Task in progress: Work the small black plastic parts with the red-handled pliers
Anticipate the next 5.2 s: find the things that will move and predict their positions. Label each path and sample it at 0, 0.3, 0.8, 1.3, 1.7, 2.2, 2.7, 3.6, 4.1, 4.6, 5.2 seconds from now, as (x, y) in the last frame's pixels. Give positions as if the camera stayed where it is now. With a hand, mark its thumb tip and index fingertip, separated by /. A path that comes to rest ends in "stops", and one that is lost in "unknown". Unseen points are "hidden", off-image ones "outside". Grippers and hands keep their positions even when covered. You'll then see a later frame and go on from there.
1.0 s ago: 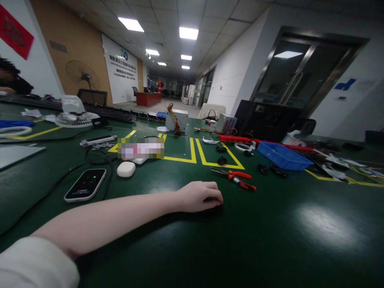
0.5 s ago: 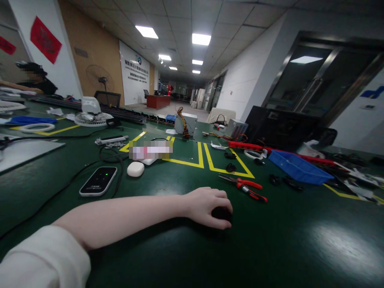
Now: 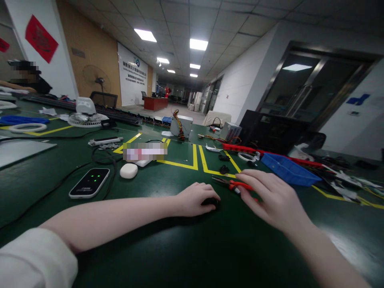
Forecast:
red-handled needle-nose pliers: (235, 186) (234, 185) (236, 187) (240, 187) (237, 194) (237, 195) (235, 193) (243, 199) stops
small black plastic part: (211, 202) (208, 194) (205, 194) (206, 196) (205, 196) (205, 194) (203, 196) (209, 199) (210, 203) (211, 197) (205, 193)
left hand: (215, 209)/(221, 202) (212, 204)/(219, 194) (210, 203)/(213, 194) (210, 204)/(215, 196) (210, 203)/(213, 197) (211, 199)/(212, 195) (201, 197)/(205, 197) (200, 198)/(206, 202) (208, 198)/(212, 190) (213, 200)/(216, 189) (209, 188)/(211, 187)
right hand: (240, 190)/(237, 178) (237, 193)/(239, 182) (238, 193)/(244, 187) (248, 192)/(246, 181) (239, 199)/(239, 188) (236, 202)/(240, 190) (234, 200)/(237, 189) (215, 203)/(209, 199) (218, 202)/(209, 197) (217, 196)/(212, 196) (210, 199)/(209, 198)

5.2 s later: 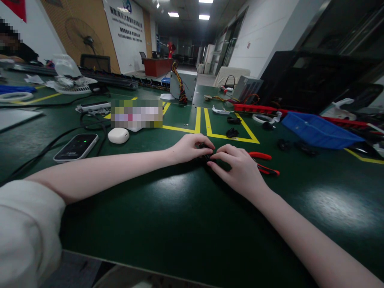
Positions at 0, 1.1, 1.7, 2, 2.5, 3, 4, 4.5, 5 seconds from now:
small black plastic part: (206, 156) (214, 156) (213, 154) (213, 158) (214, 161) stops
left hand: (211, 151)/(214, 150) (213, 158)/(215, 159) (209, 153)/(210, 153) (209, 154)/(210, 154) (210, 167)/(213, 160) (215, 169)/(217, 162) stops
right hand: (212, 162)/(211, 161) (220, 157)/(216, 157) (219, 161)/(216, 162) (221, 158)/(219, 160) (230, 158)/(225, 156) (225, 159)/(221, 163) (224, 158)/(222, 164) (224, 159)/(222, 164) (224, 161)/(222, 165)

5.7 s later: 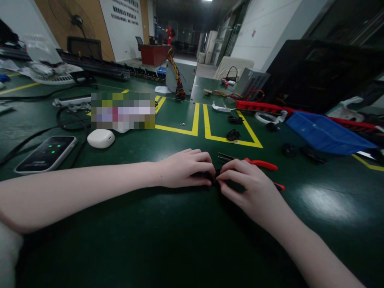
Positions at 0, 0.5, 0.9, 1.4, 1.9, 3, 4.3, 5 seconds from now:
red-handled needle-nose pliers: (251, 164) (251, 164) (247, 162) (264, 161) (248, 170) (248, 170) (247, 176) (247, 175)
small black plastic part: (211, 178) (216, 173) (212, 175) (210, 169) (208, 164) (215, 171) stops
left hand: (210, 183)/(214, 177) (208, 181)/(214, 174) (208, 180)/(213, 175) (207, 174)/(211, 172) (205, 167)/(209, 165) (209, 172)/(214, 170) stops
right hand: (220, 181)/(218, 184) (234, 177)/(228, 164) (249, 171)/(253, 156) (263, 172)/(267, 160) (251, 179)/(254, 167) (244, 180)/(252, 166) (242, 182)/(253, 177) (243, 181)/(253, 175)

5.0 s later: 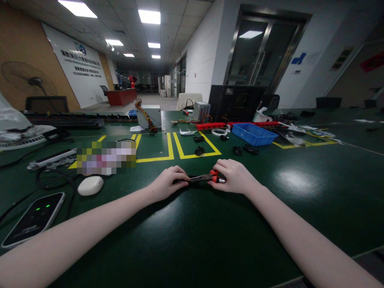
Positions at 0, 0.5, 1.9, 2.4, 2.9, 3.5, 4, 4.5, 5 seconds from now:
red-handled needle-nose pliers: (212, 176) (212, 179) (208, 183) (208, 185) (208, 188) (212, 182) stops
small black plastic part: (190, 182) (192, 185) hidden hidden (190, 198) (193, 191) (192, 189) stops
right hand: (210, 181)/(216, 175) (211, 183)/(213, 173) (205, 196)/(214, 188) (203, 195)/(210, 188) (204, 191)/(214, 184) (211, 174)/(214, 178) (213, 171)/(215, 176) (213, 171)/(213, 176) (205, 189)/(214, 179)

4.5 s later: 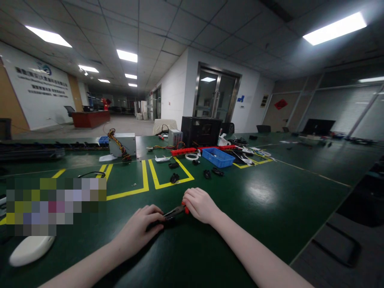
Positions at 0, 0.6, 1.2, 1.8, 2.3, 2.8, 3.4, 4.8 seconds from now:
right hand: (184, 199)/(185, 203) (178, 219)/(186, 206) (177, 216)/(185, 206) (179, 216)/(186, 204) (182, 204)/(187, 205) (186, 197)/(189, 203) (183, 199)/(185, 203) (181, 200)/(186, 204)

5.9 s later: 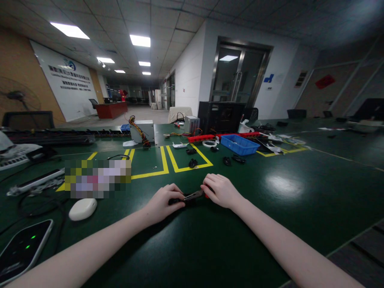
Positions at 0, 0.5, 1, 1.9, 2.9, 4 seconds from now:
right hand: (202, 185)/(206, 189) (202, 186)/(207, 189) (203, 186)/(207, 189) (201, 185)/(205, 189) (194, 200)/(202, 190) (197, 197)/(205, 190)

